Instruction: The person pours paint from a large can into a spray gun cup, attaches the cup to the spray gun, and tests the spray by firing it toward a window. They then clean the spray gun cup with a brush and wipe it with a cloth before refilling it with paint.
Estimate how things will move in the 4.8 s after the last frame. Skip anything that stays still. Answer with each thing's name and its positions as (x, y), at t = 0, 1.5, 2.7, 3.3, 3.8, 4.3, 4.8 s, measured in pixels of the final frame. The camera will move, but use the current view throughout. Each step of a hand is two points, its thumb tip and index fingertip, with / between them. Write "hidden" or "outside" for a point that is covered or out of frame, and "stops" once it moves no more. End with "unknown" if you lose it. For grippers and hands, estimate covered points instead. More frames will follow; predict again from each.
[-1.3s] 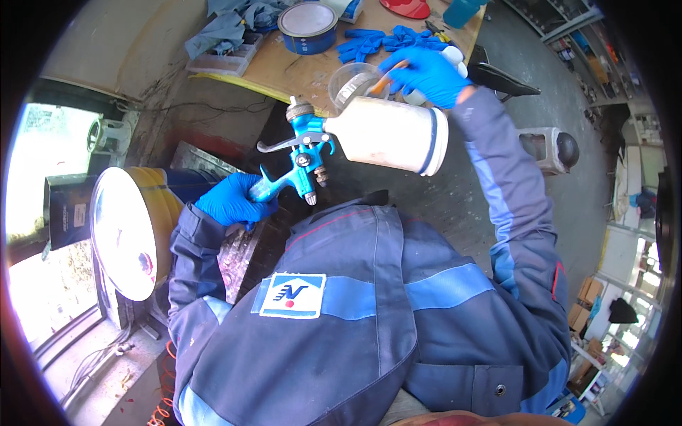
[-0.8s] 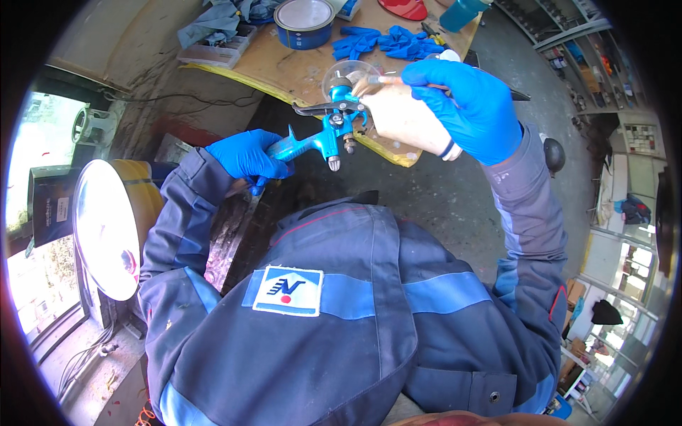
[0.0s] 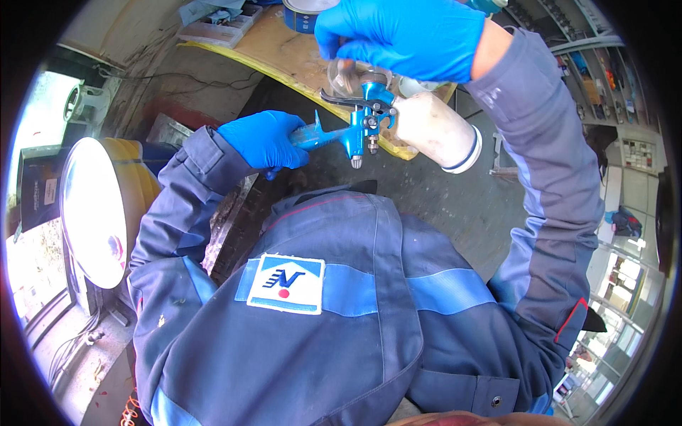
blue spray gun with white cup: (377, 113) (237, 78) (334, 29) (341, 21) stops
orange-handled brush: (346, 55) (489, 68) (415, 90) (403, 80) (407, 84) (403, 88) (411, 85)
left hand: (305, 160)/(296, 150) (247, 165)/(246, 157) (300, 56)/(290, 41) (346, 79)/(347, 61) (351, 71)/(347, 53) (363, 83)/(357, 63) (352, 75)/(346, 62)
right hand: (354, 64)/(360, 56) (533, 95)/(529, 82) (419, 96)/(418, 90) (403, 83)/(401, 74) (403, 90)/(408, 80) (399, 87)/(392, 81) (411, 97)/(408, 87)

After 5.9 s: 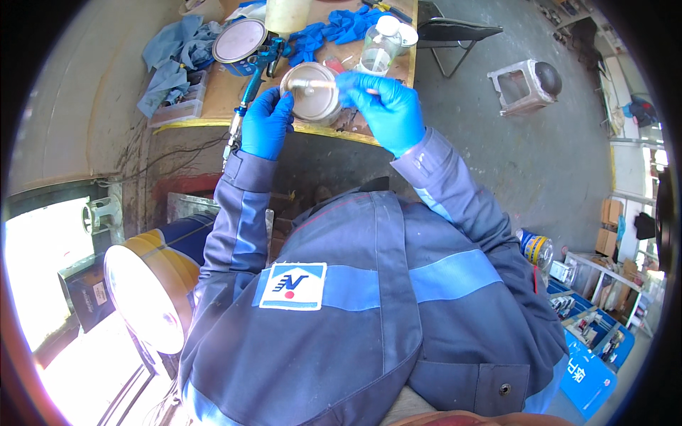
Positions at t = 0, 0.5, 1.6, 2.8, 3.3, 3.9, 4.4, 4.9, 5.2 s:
orange-handled brush: (332, 85) (323, 94) (345, 88) (338, 72) (346, 69) (339, 89) (302, 106) stops
round white cup lid: (310, 91) (303, 92) (297, 85) (304, 86) (295, 85) (279, 88) (219, 79) (158, 47) (157, 29)
left hand: (288, 94)/(289, 91) (282, 93)/(284, 95) (279, 97)/(273, 86) (288, 86)/(270, 68) (279, 83)/(260, 70) (267, 87)/(245, 79) (218, 75)/(193, 66) (151, 61)/(151, 56) (142, 39)/(146, 34)
right hand: (351, 90)/(344, 79) (339, 121)/(320, 108) (368, 94)/(360, 83) (355, 76)/(352, 63) (361, 82)/(358, 72) (358, 94)/(352, 87) (340, 96)/(338, 78) (379, 111)/(372, 96) (384, 126)/(380, 115)

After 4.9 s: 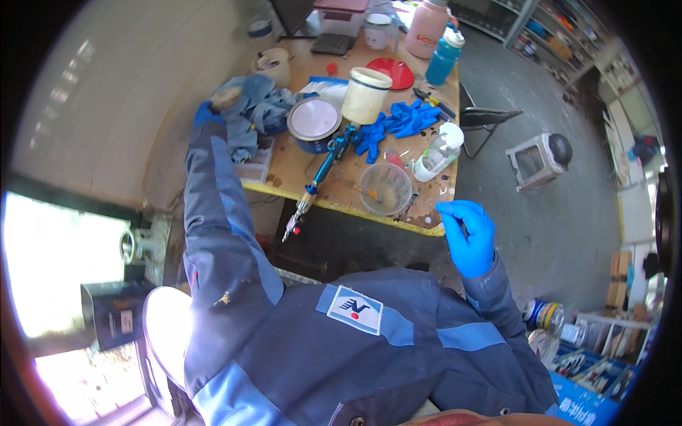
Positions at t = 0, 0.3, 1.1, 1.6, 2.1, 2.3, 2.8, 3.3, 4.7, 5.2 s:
round white cup lid: (225, 97) (227, 78) (535, 337) (538, 292) (556, 298) (538, 274) (553, 266) (559, 276) (534, 286) (510, 294)
light blue wiping cloth: (247, 92) (248, 89) (559, 270) (543, 312) (532, 317) (534, 273) (550, 259) (553, 279) (536, 297) (533, 300)
left hand: (213, 107)/(214, 102) (209, 82)/(213, 78) (555, 321)/(561, 285) (551, 279)/(560, 252) (560, 306)/(570, 277) (552, 323)/(569, 303) (548, 268)/(542, 236) (552, 251)/(551, 234) (533, 269)/(538, 253) (508, 264)/(536, 263)
right hand: (445, 216)/(443, 205) (446, 227)/(444, 218) (538, 279)/(543, 247) (557, 309)/(550, 292) (556, 305)/(567, 281) (567, 272)/(559, 258) (555, 279)/(562, 261) (577, 289)/(574, 286) (536, 307)/(551, 272) (519, 326)/(530, 289)

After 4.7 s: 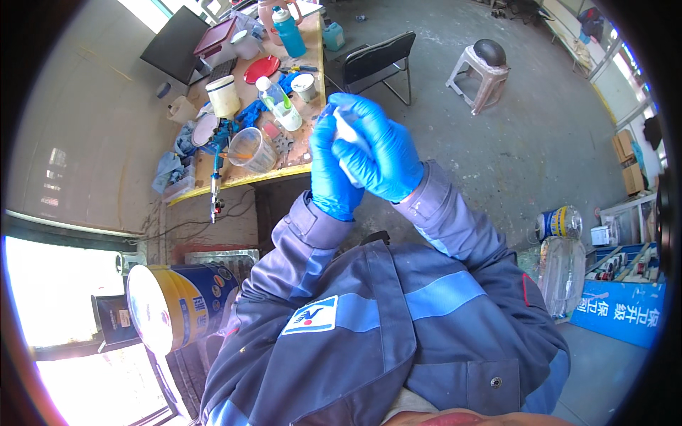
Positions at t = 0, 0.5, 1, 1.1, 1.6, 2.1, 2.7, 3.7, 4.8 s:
round white cup lid: (343, 133) (326, 157) (311, 163) (313, 161) (298, 168) (320, 178) (320, 160) (345, 165) (343, 164)
light blue wiping cloth: (350, 141) (340, 142) (340, 159) (333, 190) (337, 170) (349, 187) (337, 229) (390, 138) (369, 175)
left hand: (321, 118)/(344, 106) (282, 130)/(328, 112) (279, 142)/(305, 113) (282, 140)/(300, 113) (246, 150)/(288, 121) (289, 141)/(328, 127) (288, 146)/(307, 123) (337, 160)/(326, 123) (299, 149)/(315, 117)
right hand: (338, 146)/(340, 105) (343, 181)/(314, 134) (332, 212)/(312, 161) (319, 214)/(304, 155) (335, 186)/(319, 181) (334, 181)/(317, 171) (330, 194)/(307, 167) (378, 122)/(362, 105) (368, 156)/(371, 135)

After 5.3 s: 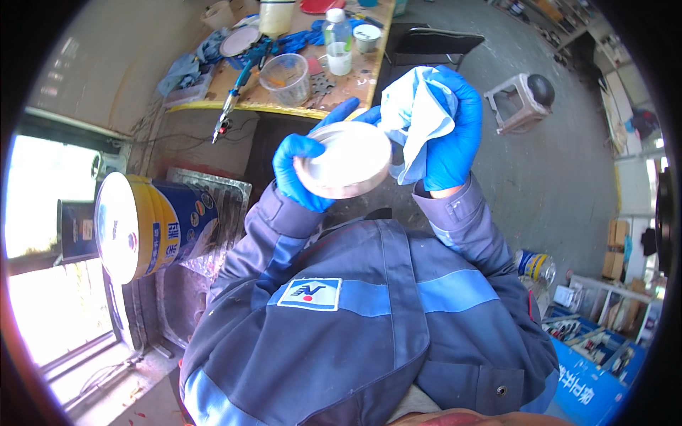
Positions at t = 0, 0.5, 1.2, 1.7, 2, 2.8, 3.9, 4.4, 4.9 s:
blue spray gun with white cup: (263, 48) (263, 48) (263, 48) (263, 48) (263, 48) (274, 39) (259, 246) (285, 364) (190, 401)
round white cup lid: (343, 160) (196, 131) (291, 48) (422, 108) (423, 106) (413, 114) (313, 140) (215, 334) outside
light blue wiping cloth: (416, 115) (207, 88) (140, 77) (158, 94) (160, 57) (178, 64) hidden hidden hidden
left hand: (311, 143)/(358, 100) (163, 126)/(195, 92) (270, 61)/(275, 37) (176, 88)/(169, 89) (171, 64)/(163, 61) (299, 20)/(264, 5) (284, 248)/(221, 223) (318, 388)/(228, 363) (188, 425)/outside
right hand: (437, 97)/(443, 76) (301, 62)/(294, 50) (280, 42)/(341, 7) (478, 94)/(416, 61) (472, 93)/(416, 63) (469, 103)/(403, 79) (322, 105)/(290, 123) (201, 333)/(182, 321) (253, 388)/(219, 373)

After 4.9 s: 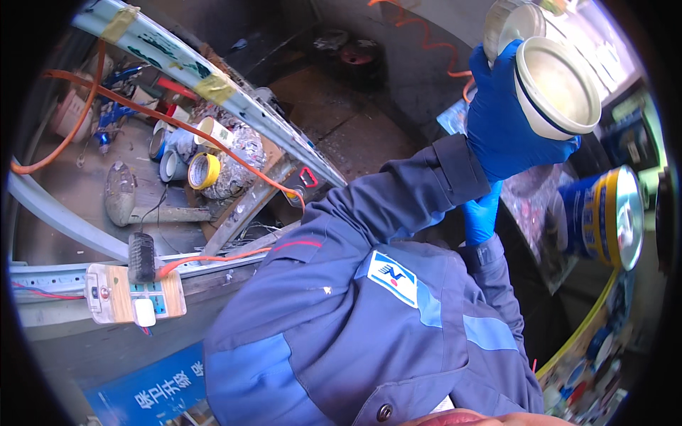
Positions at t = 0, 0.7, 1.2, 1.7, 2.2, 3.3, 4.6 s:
blue spray gun with white cup: (522, 122) (415, 23) (371, 7) (293, 8) (258, 14) (246, 29) (262, 44)
round white cup lid: (514, 30) (370, 9) (337, 15) (267, 20) (242, 20) (241, 29) (263, 36)
dark rectangular metal can: hidden (173, 54) (173, 54) (173, 54) (173, 53) (175, 37) (186, 28)
left hand: (563, 151)/(549, 64) (360, 4)/(361, 5) (315, 4)/(324, 0) (207, 23)/(190, 30) (172, 38)/(161, 40) (185, 27)/(156, 26) (205, 9)/outside
right hand: (457, 187)/(491, 159) (412, 32)/(410, 14) (349, 9)/outside (273, 11)/(276, 0) (247, 13)/(244, 7) (241, 23)/(237, 20) (259, 32)/(255, 32)

